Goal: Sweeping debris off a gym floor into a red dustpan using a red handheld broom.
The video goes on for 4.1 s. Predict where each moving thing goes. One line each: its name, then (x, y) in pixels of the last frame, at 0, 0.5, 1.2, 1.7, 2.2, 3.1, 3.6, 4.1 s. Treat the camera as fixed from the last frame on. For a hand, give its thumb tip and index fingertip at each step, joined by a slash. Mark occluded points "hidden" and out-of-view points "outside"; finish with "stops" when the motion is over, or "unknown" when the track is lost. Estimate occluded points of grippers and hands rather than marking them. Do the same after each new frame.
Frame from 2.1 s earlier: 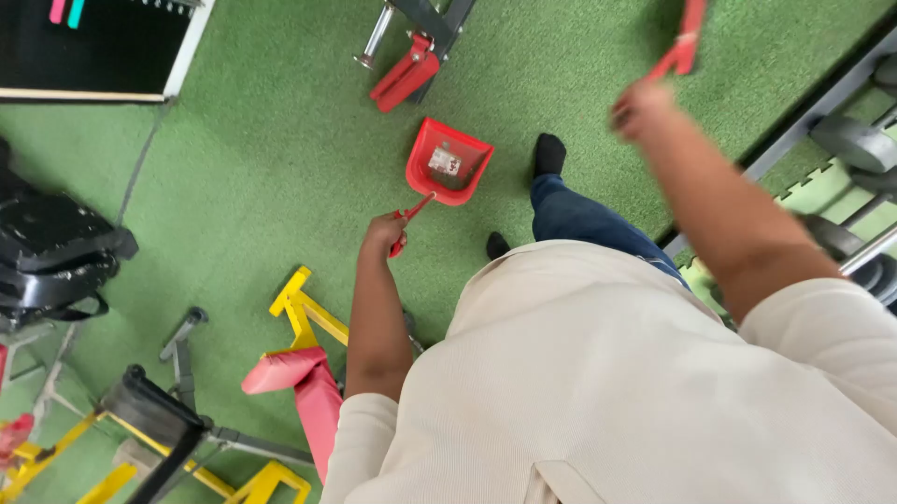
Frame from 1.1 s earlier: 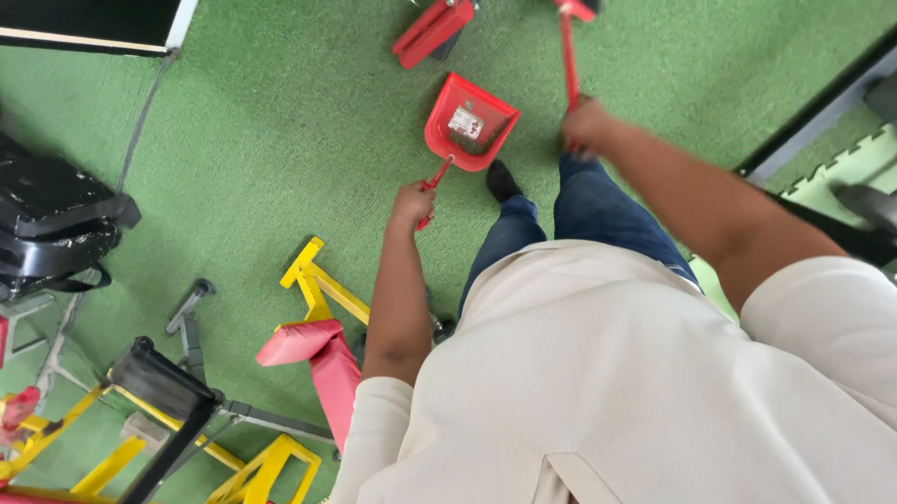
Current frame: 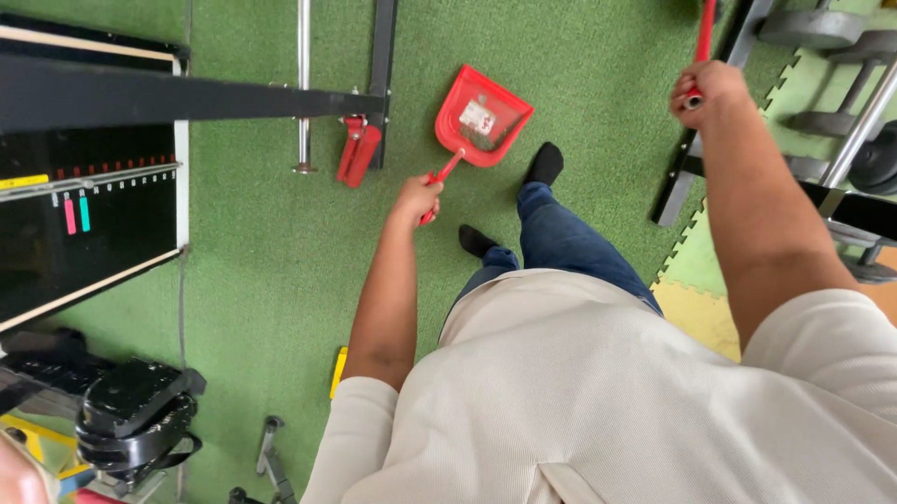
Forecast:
red long-handled dustpan: (479, 123) (493, 94) (472, 3) outside outside outside outside outside
red handheld broom: (705, 35) (555, 135) outside outside outside outside outside outside
left hand: (441, 185)/(442, 187) (454, 139)/(453, 145) (420, 41)/(420, 50) outside/(378, 4) (355, 3)/(359, 12) outside outside outside
right hand: (682, 74)/(684, 76) (601, 187)/(587, 176) outside (543, 46)/(539, 40) outside (646, 16)/(639, 2) outside outside

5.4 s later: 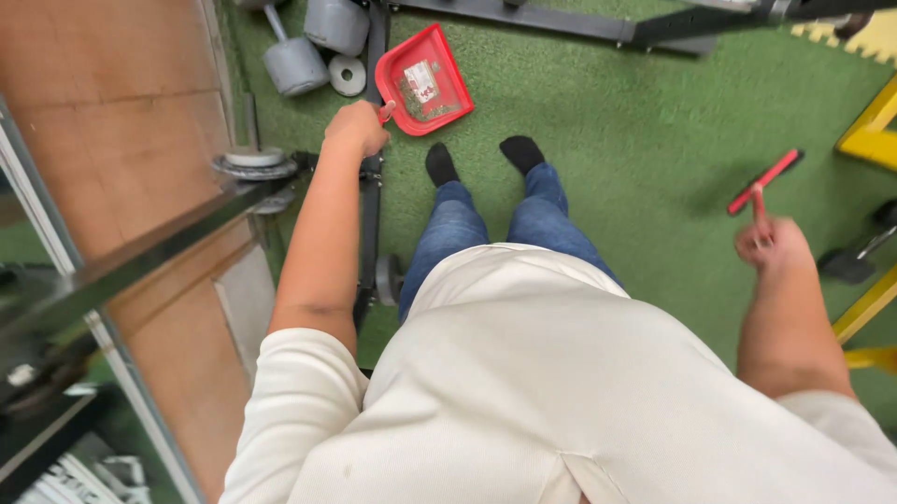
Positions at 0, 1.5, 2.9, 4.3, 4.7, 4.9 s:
red long-handled dustpan: (421, 85) (462, 100) (618, 144) (551, 131) (557, 136) (572, 138)
red handheld broom: (760, 203) (529, 169) (620, 252) (585, 289) (556, 224) (596, 217)
left hand: (384, 137)/(381, 123) (419, 143)/(408, 128) (584, 155)/(575, 147) (534, 116)/(522, 116) (526, 121)/(512, 123) (535, 127)/(531, 128)
right hand: (751, 217)/(757, 206) (537, 233)/(544, 208) (618, 329)/(615, 302) (535, 287)/(537, 293) (536, 277)/(539, 272) (570, 288)/(571, 277)

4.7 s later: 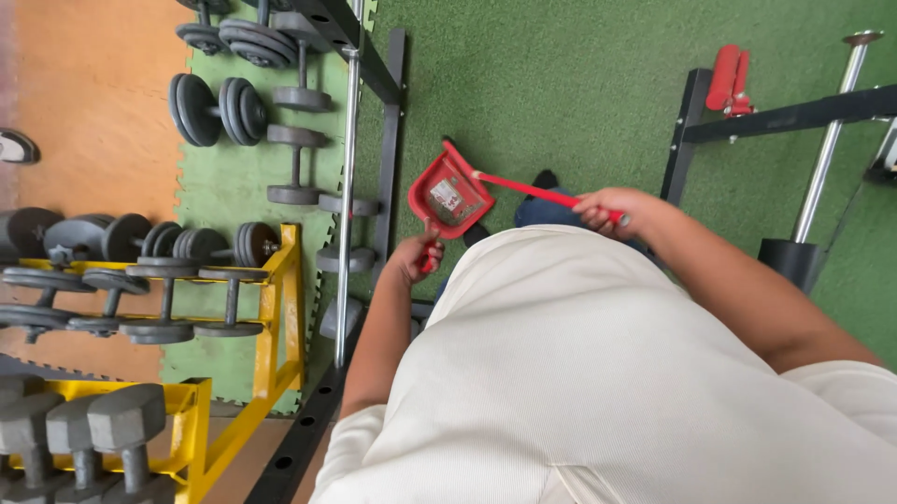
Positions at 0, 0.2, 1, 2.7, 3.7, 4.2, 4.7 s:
red long-handled dustpan: (447, 199) (447, 188) (478, 8) outside outside outside outside
red handheld broom: (526, 189) (511, 164) hidden outside outside outside outside
left hand: (436, 227)/(438, 238) (439, 222)/(439, 225) (467, 63)/(469, 68) outside outside outside outside
right hand: (579, 206)/(576, 200) (583, 182)/(575, 177) outside outside outside outside outside

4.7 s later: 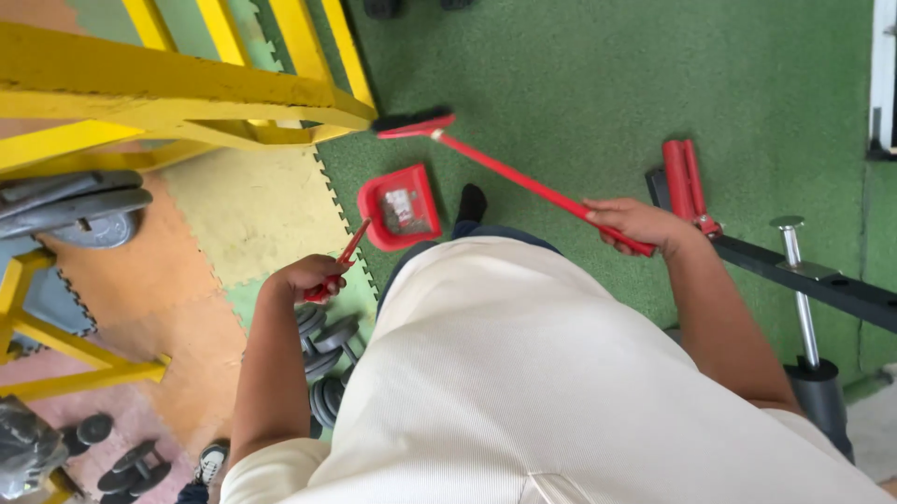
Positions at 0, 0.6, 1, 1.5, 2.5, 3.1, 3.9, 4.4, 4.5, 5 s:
red long-handled dustpan: (395, 210) (426, 48) (410, 25) (406, 12) outside outside outside outside outside outside
red handheld broom: (519, 178) (771, 68) (666, 42) (456, 40) (781, 15) outside (827, 40) outside outside outside
left hand: (347, 267)/(346, 273) (387, 117)/(388, 126) (392, 62)/(389, 74) (388, 42)/(387, 52) outside outside outside outside outside outside
right hand: (584, 222)/(575, 205) (780, 107)/(769, 111) (629, 53)/(636, 58) (480, 74)/(489, 81) (730, 29)/(734, 35) (702, 19)/(696, 12) (804, 72)/(795, 73) outside outside outside

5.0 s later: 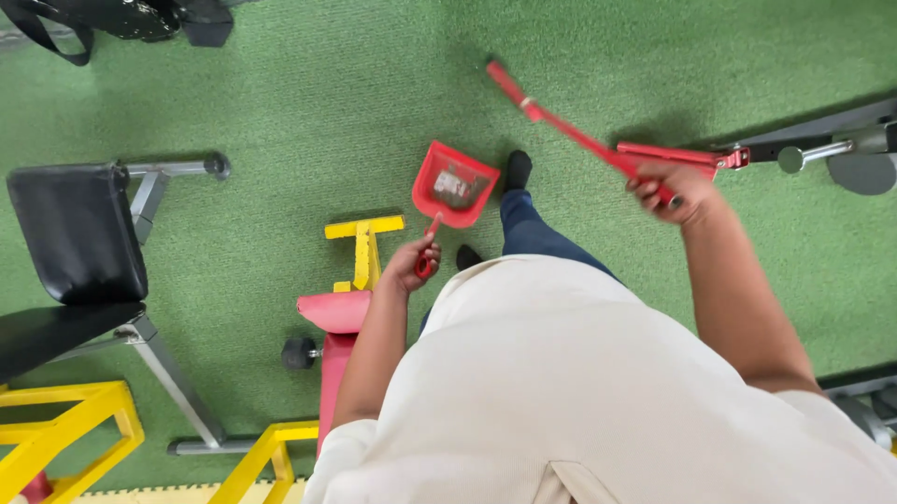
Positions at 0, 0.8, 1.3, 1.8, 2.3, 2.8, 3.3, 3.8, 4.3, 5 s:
red long-handled dustpan: (451, 190) (471, 62) (444, 26) outside outside outside outside (526, 40) (518, 41) outside
red handheld broom: (577, 136) (573, 47) (581, 9) outside outside (483, 54) (676, 6) (709, 47) (614, 27) (605, 78)
left hand: (429, 233)/(430, 240) (456, 93)/(458, 99) (414, 70)/(417, 77) outside outside outside outside (481, 55)/(479, 64) (492, 52)/(488, 62) outside/(451, 4)
right hand: (640, 167)/(631, 171) (570, 84)/(563, 91) (667, 5)/(660, 16) outside (425, 3)/(425, 9) (500, 135)/(506, 132) (691, 89)/(681, 93) (664, 77)/(666, 84) (675, 79)/(672, 90) (574, 139)/(570, 147)

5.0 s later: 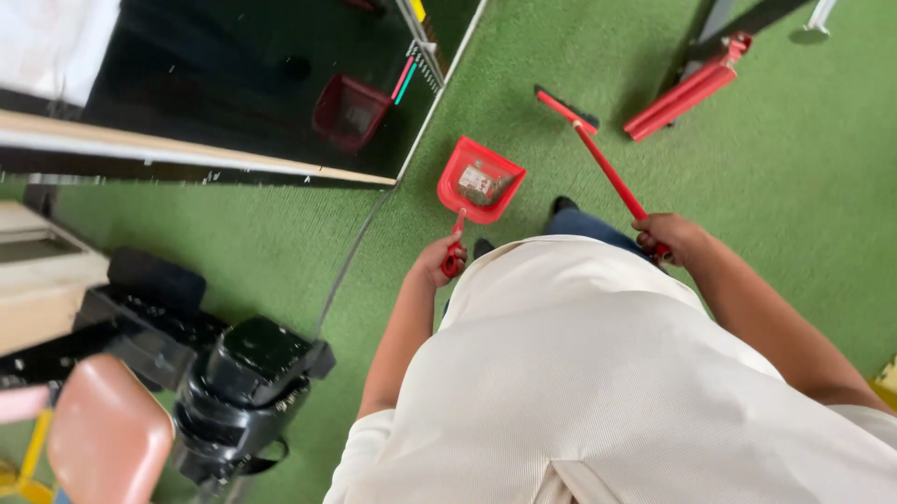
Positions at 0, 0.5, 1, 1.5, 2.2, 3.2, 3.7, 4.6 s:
red long-handled dustpan: (478, 185) (509, 115) (533, 45) (517, 45) (472, 114) (424, 338) (424, 358) (261, 351)
red handheld broom: (603, 165) (656, 55) outside (610, 2) outside (315, 289) (414, 334) hidden
left hand: (457, 231)/(458, 239) (478, 162)/(481, 174) (520, 101)/(525, 113) (510, 85)/(517, 97) (487, 158)/(493, 160) (463, 339)/(473, 337) (459, 348)/(464, 344) (305, 356)/(312, 355)
right hand: (634, 223)/(638, 231) (708, 96)/(703, 103) outside outside outside (334, 253)/(338, 251) (426, 305)/(423, 301) unknown

